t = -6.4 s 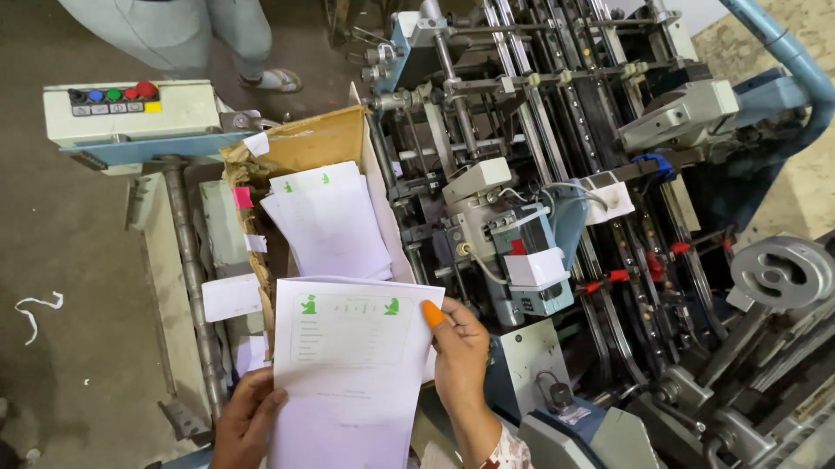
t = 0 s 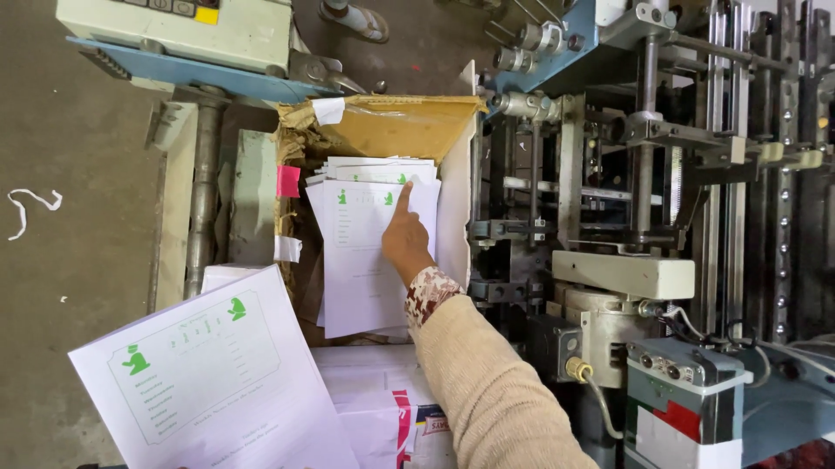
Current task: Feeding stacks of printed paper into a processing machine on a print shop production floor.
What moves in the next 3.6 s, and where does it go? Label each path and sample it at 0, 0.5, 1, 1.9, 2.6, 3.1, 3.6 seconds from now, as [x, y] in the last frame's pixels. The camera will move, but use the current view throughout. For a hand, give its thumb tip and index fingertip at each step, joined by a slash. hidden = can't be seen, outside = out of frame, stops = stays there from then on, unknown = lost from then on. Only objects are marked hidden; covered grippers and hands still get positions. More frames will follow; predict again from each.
bundle of white sheets with green print: hidden hidden [228, 396] [258, 424] [264, 435] [260, 428] [380, 300]
right hand: [397, 230]/[409, 188] [395, 234]/[408, 191] [377, 247]/[404, 209] [326, 294]/[325, 289] [331, 302]/[331, 296] [316, 391]/[315, 360] [418, 285]/[426, 288]

